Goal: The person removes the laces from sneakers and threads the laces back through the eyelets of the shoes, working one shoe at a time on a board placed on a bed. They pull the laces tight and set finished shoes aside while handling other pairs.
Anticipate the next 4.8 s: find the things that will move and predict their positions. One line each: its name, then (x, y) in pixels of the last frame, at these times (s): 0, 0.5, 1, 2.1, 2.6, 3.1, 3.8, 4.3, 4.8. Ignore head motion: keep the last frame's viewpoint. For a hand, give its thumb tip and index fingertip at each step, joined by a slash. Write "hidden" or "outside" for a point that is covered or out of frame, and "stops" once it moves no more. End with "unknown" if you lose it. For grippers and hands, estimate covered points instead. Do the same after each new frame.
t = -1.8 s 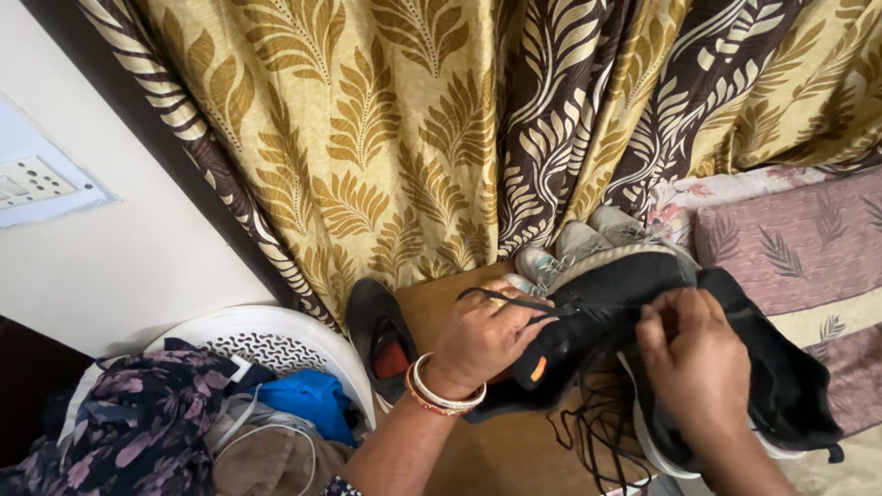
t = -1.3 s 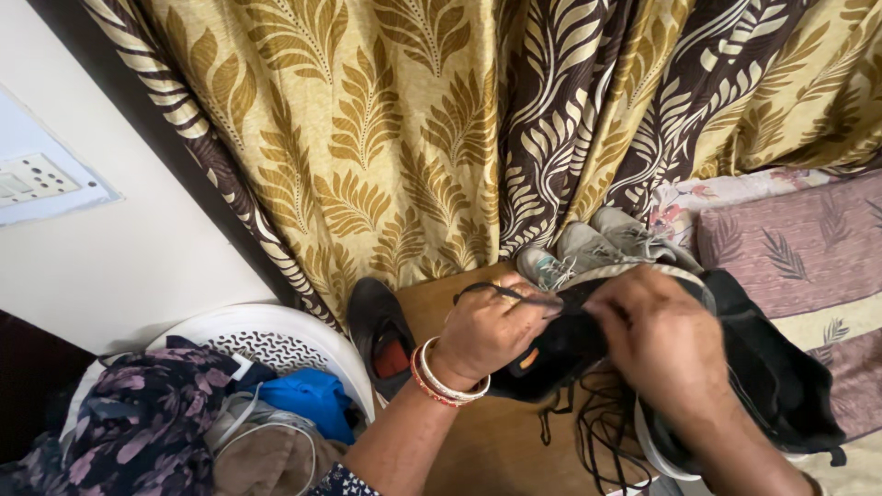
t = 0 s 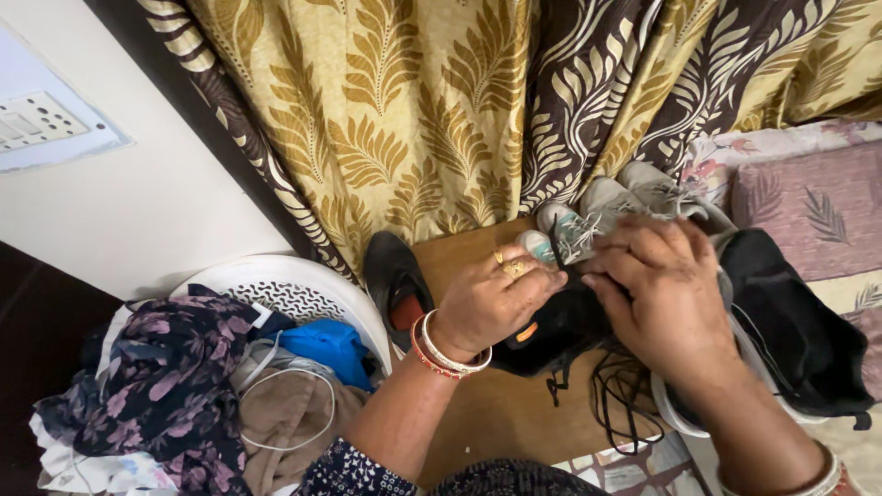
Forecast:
black sneaker with orange insole: (575, 314) (574, 296) (560, 330) (542, 397) (525, 393) (518, 389) (529, 394) (529, 390) (528, 386)
black shoelace: (569, 282) (583, 309) (562, 362) (556, 369) (543, 377) (534, 342) (530, 384) (537, 388) (538, 357)
left hand: (556, 287)/(553, 282) (530, 282)/(524, 275) (544, 314)/(533, 301) (550, 396)/(544, 382) (556, 377)/(543, 395) (512, 254)/(509, 255) (516, 411)/(525, 393) (525, 413)/(525, 389) (527, 403)/(528, 381)
right hand: (591, 279)/(593, 261) (788, 230)/(791, 222) (585, 334)/(593, 326) (567, 379)/(567, 388) (558, 377)/(556, 388) (557, 385)/(559, 395) (555, 407)/(550, 388) (550, 391)/(550, 387) (532, 336)/(537, 350)

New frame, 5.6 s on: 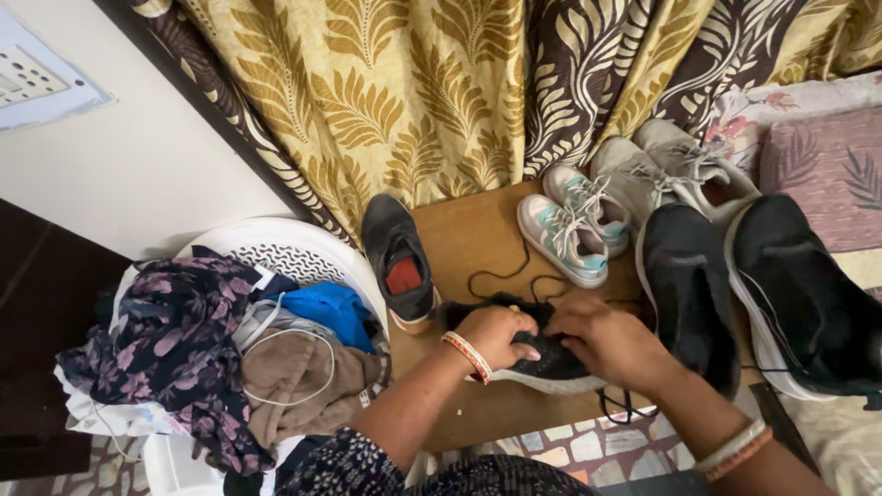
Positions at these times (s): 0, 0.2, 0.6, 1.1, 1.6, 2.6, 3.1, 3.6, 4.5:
black sneaker with orange insole: (543, 344) (543, 343) (557, 311) (590, 262) (611, 259) (624, 257) (592, 265) (560, 269) (538, 353)
black shoelace: (547, 320) (550, 314) (587, 295) (617, 248) (677, 243) (636, 221) (615, 234) (650, 214) (525, 324)
left hand: (535, 359)/(532, 336) (541, 350)/(539, 324) (558, 325)/(555, 296) (593, 280)/(595, 251) (620, 281)/(618, 247) (585, 264)/(576, 240) (592, 275)/(580, 247) (546, 287)/(542, 267) (555, 369)/(544, 363)
right hand: (569, 345)/(552, 328) (577, 337)/(566, 324) (610, 294)/(617, 280) (634, 281)/(633, 252) (759, 205)/(762, 205) (827, 199)/(847, 169) (642, 260)/(649, 252) (791, 245)/(817, 219) (556, 354)/(560, 340)

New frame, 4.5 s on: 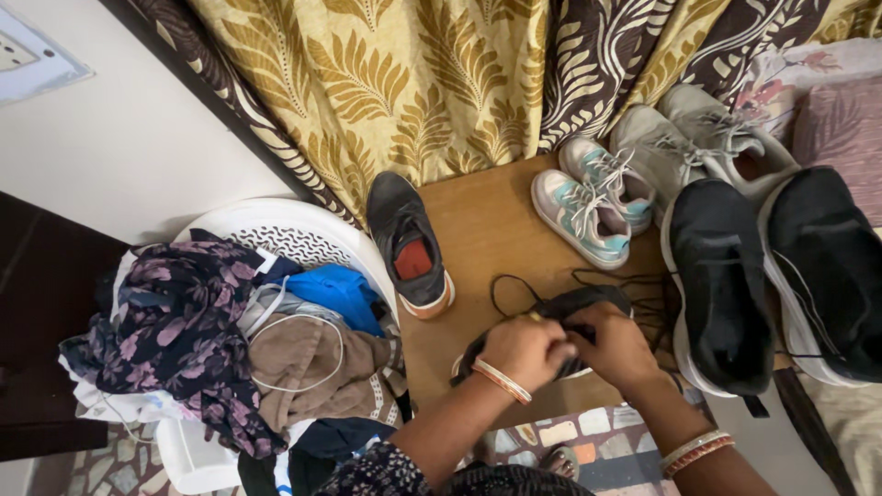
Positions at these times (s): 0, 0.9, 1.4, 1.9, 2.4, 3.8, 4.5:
black sneaker with orange insole: (551, 335) (553, 346) (583, 293) (622, 203) (657, 202) (598, 222) (587, 215)
black shoelace: (537, 306) (584, 307) (580, 265) (581, 189) (633, 184) (603, 262) (637, 166)
left hand: (570, 352)/(557, 345) (549, 325)/(539, 306) (567, 280)/(563, 265) (556, 202)/(550, 179) (602, 216)/(592, 192) (556, 223)/(544, 212) (532, 206)/(520, 200)
right hand: (570, 336)/(573, 321) (661, 332)/(675, 336) (598, 284)/(609, 252) (768, 179)/(791, 189) (704, 189)/(740, 189) (774, 192)/(822, 157) outside

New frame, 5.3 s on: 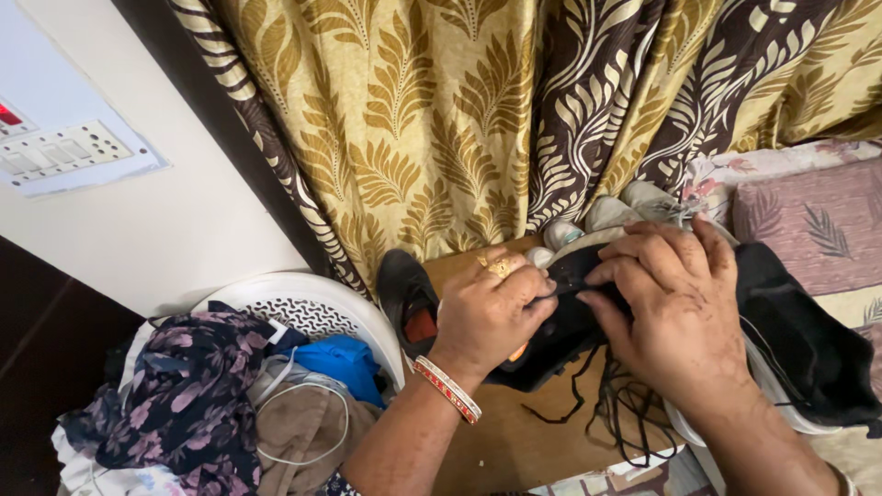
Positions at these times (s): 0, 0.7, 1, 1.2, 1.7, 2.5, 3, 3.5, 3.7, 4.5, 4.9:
black sneaker with orange insole: (568, 310) (562, 320) (543, 377) (535, 389) (528, 388) (557, 313) (527, 337) (513, 397) stops
black shoelace: (579, 351) (588, 368) (587, 407) (575, 432) (584, 427) (591, 352) (596, 372) (583, 192) (557, 208) (562, 265) (563, 259)
left hand: (551, 300)/(542, 287) (538, 299)/(529, 288) (540, 357)/(531, 341) (536, 372)/(530, 354) (547, 414)/(539, 392) (559, 335)/(545, 325) (530, 333)/(515, 322) (554, 354)/(522, 292) (581, 267)/(575, 257) (583, 211)/(554, 228) (589, 317)/(589, 244)
right hand: (588, 300)/(602, 277) (648, 304)/(660, 288) (583, 400)/(586, 385) (574, 413)/(580, 402) (616, 378)/(606, 369) (653, 272)/(653, 273) (697, 213)/(708, 215) (622, 41)/(592, 43) (635, 46)/(614, 61) (600, 343)/(605, 343) (582, 309)/(582, 302)

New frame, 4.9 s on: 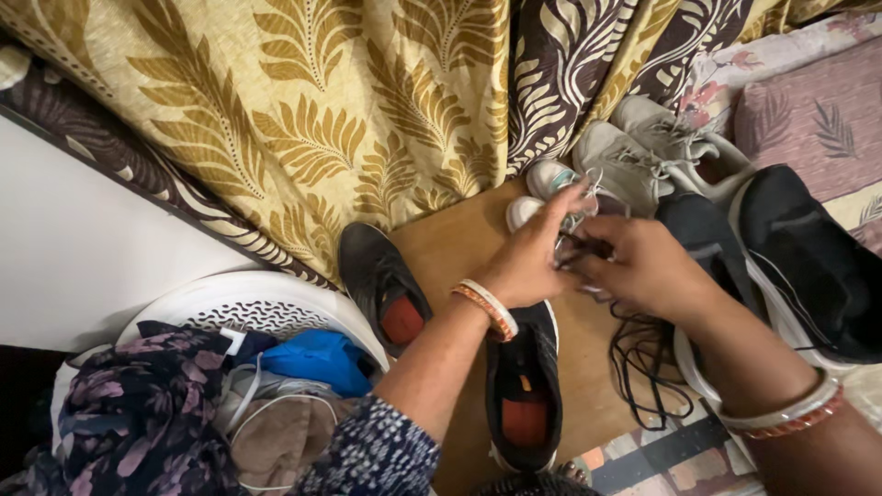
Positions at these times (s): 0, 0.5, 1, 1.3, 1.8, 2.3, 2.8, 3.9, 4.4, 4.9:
black sneaker with orange insole: (524, 379) (524, 379) (543, 311) (532, 307) (526, 304) (531, 296) stops
black sneaker with orange insole: (384, 293) (384, 293) (384, 293) (391, 302) (414, 314) (478, 365) (478, 362) (497, 363) (503, 353) (503, 353)
black shoelace: (576, 248) (470, 202) (484, 228) (469, 245) stops
black shoelace: (379, 278) (379, 278) (379, 278) (384, 276) (411, 282) (466, 343) (484, 344) (506, 356) (526, 332) (507, 364)
left hand: (590, 277)/(584, 191) (494, 218)/(471, 213) (476, 249)/(469, 234) (406, 284)/(395, 255) (401, 294)/(396, 270) (449, 338)/(444, 319) (482, 346)/(470, 336) (503, 356)/(488, 329) (479, 350)/(478, 347) (403, 262)/(384, 269)
right hand: (581, 267)/(579, 257) (540, 394)/(564, 351) (577, 325)/(590, 318) (552, 305)/(566, 280) (528, 318)/(534, 292) (530, 357)/(533, 334) (520, 347)/(518, 334) (524, 337)/(529, 332) (622, 250)/(635, 247) (614, 263)/(631, 244)

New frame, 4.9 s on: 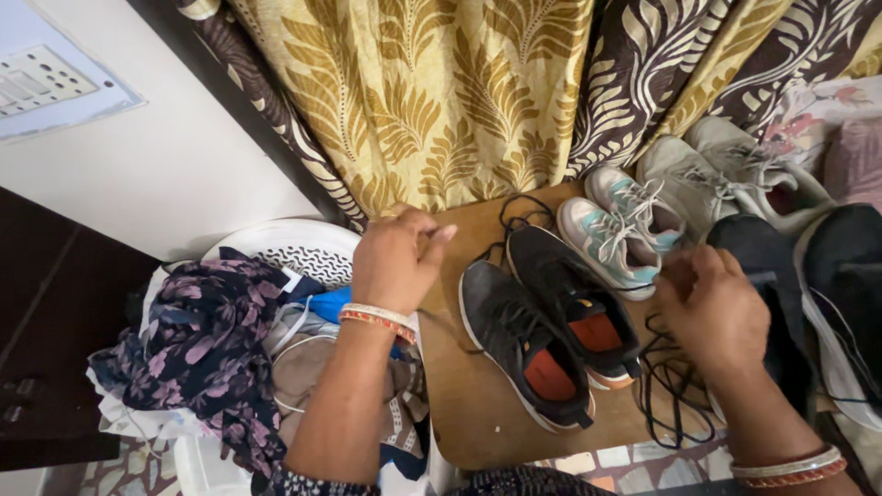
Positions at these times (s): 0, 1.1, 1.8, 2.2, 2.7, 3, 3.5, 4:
black sneaker with orange insole: (526, 344) (569, 259) (684, 224) (682, 248) (612, 240) (633, 250) (647, 259) (601, 222)
black shoelace: (524, 327) (570, 235) (700, 210) (709, 227) (634, 221) (657, 242) (672, 237) (616, 205)
left hand: (450, 233)/(431, 238) (536, 290)/(514, 241) (616, 229)/(622, 165) (631, 246)/(629, 185) (571, 231)/(560, 186) (579, 246)/(570, 187) (595, 260)/(581, 188) (545, 233)/(525, 177)
right hand: (657, 279)/(679, 264) (599, 290)/(621, 276) (700, 314)/(760, 319) (674, 283)/(697, 266) (738, 289)/(747, 289) (773, 293)/(808, 256) (679, 288)/(697, 290) (772, 290)/(801, 275)

